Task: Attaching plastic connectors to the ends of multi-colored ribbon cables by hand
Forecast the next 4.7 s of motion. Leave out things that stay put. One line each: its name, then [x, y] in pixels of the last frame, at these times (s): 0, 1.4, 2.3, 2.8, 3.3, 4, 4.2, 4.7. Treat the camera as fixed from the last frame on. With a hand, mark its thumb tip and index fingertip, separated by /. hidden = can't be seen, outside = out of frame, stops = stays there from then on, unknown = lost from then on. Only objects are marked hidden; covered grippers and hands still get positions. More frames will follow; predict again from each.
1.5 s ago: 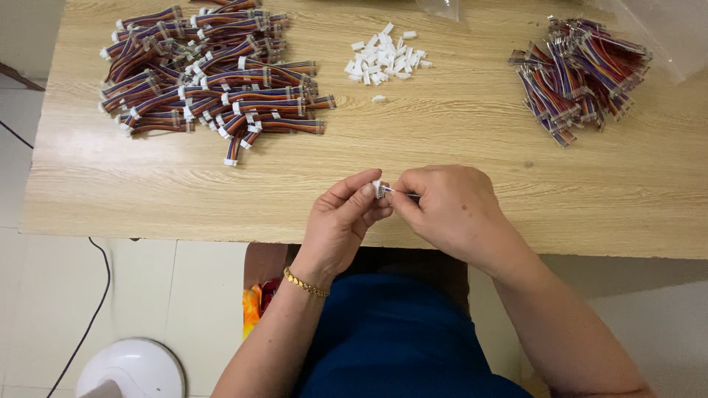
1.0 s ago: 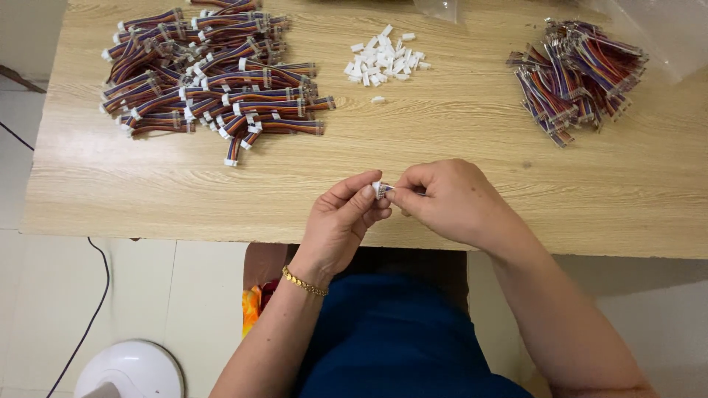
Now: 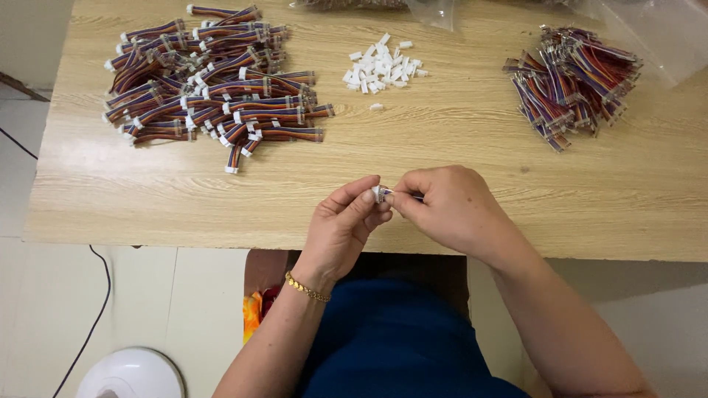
right hand: [398, 200]/[401, 207] [401, 199]/[402, 209] [399, 197]/[399, 203] [397, 195]/[394, 196] [395, 190]/[397, 194] [386, 197]/[398, 202] [389, 200]/[397, 206] [393, 198]/[390, 205]

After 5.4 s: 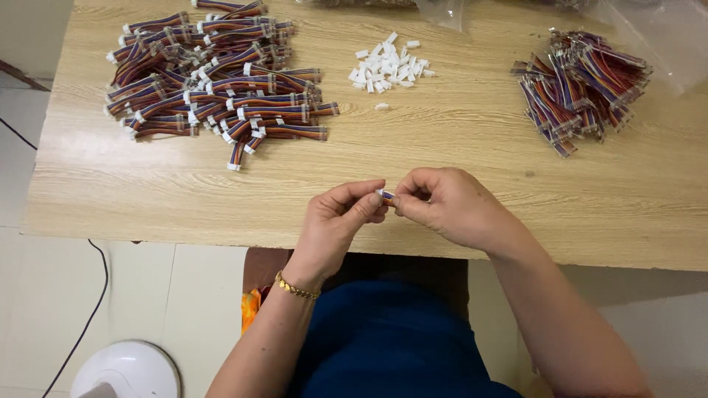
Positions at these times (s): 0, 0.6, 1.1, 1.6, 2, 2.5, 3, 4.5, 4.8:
left hand: [377, 196]/[382, 182] [365, 186]/[369, 176] [371, 189]/[375, 178] [376, 189]/[379, 178] [379, 193]/[382, 182] [375, 194]/[380, 180] [383, 198]/[390, 190] [356, 187]/[354, 166] [365, 196]/[367, 176]
right hand: [399, 204]/[402, 207] [403, 196]/[402, 188] [397, 196]/[402, 196] [401, 202]/[404, 201] [402, 204]/[402, 213] [398, 204]/[403, 216] [394, 199]/[401, 215] [568, 116]/[586, 117] [607, 95]/[616, 88]

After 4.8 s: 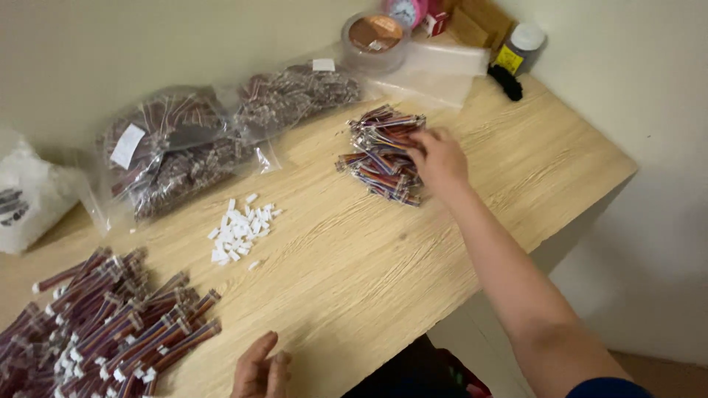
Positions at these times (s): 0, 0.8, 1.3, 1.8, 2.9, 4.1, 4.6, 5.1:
multi-colored ribbon cable: hidden [315, 288] [273, 340] [291, 338] [307, 356] [316, 329] [304, 277] [306, 282]
bunch of multi-colored ribbon cables: [385, 153] [385, 153] [385, 153] [364, 158] [324, 171] stops
left hand: [281, 357]/[271, 337] [307, 325]/[299, 307] [273, 357]/[285, 353] [293, 352]/[298, 343] [306, 357]/[314, 353] [293, 337]/[294, 338] [267, 276]/[256, 263] [268, 279]/[269, 270]
right hand: [407, 151]/[411, 139] [335, 272]/[336, 265] [360, 199]/[362, 169] [373, 138]/[384, 117] [296, 333]/[302, 342] [305, 324]/[314, 325] [298, 281]/[296, 283] [300, 285]/[299, 288]

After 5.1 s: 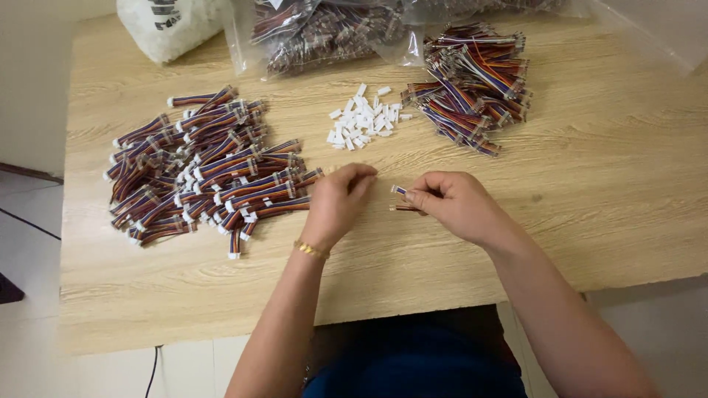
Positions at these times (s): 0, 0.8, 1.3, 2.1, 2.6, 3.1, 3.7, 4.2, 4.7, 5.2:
multi-colored ribbon cable: [417, 199] [413, 275] [414, 275] [414, 275] [416, 276] [417, 274] [418, 275] [417, 274] [411, 261] [408, 257]
left hand: [372, 180]/[376, 171] [374, 262]/[378, 240] [375, 264]/[381, 244] [371, 261]/[380, 243] [373, 262]/[379, 246] [377, 263]/[380, 247] [378, 263]/[381, 247] [383, 262]/[385, 247] [380, 257]/[385, 239] [384, 257]/[388, 245]
right hand: [410, 199]/[407, 202] [406, 273]/[407, 280] [409, 274]/[411, 282] [407, 276]/[410, 282] [408, 276]/[413, 284] [407, 273]/[416, 279] [407, 274]/[425, 281] [408, 271]/[418, 279] [403, 264]/[410, 273] [403, 254]/[412, 263]

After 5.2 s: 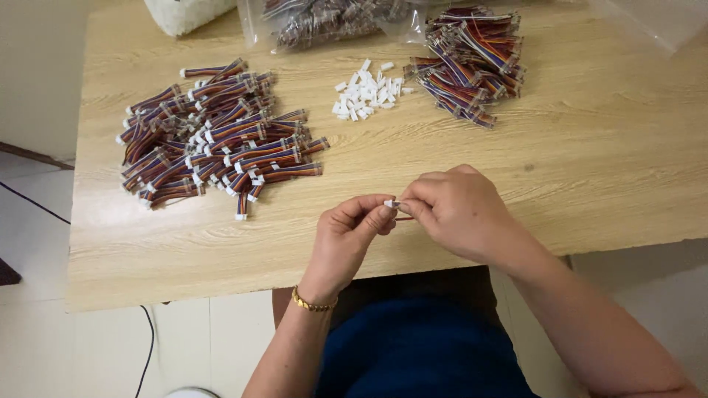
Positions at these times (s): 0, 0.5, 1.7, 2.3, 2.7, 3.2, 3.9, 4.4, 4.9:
multi-colored ribbon cable: [410, 209] [411, 206] [412, 206] [407, 211] [404, 181] [401, 181] [406, 180] [407, 182] [414, 185]
white plastic connector: [389, 203] [390, 200] [390, 199] [387, 204] [377, 174] [372, 168] [370, 163] [379, 170] [387, 176]
left hand: [387, 208]/[391, 200] [388, 203]/[392, 194] [389, 200]/[396, 192] [388, 206]/[392, 199] [374, 173]/[378, 168] [399, 194]/[399, 187] [373, 182]/[379, 184] [390, 188]/[393, 185] [387, 190]/[394, 190]
right hand: [405, 203]/[414, 213] [409, 198]/[415, 208] [408, 200]/[415, 209] [402, 203]/[409, 213] [401, 187]/[403, 194] [407, 181]/[407, 194] [414, 189]/[409, 192] [401, 187]/[398, 184] [407, 192]/[411, 199]

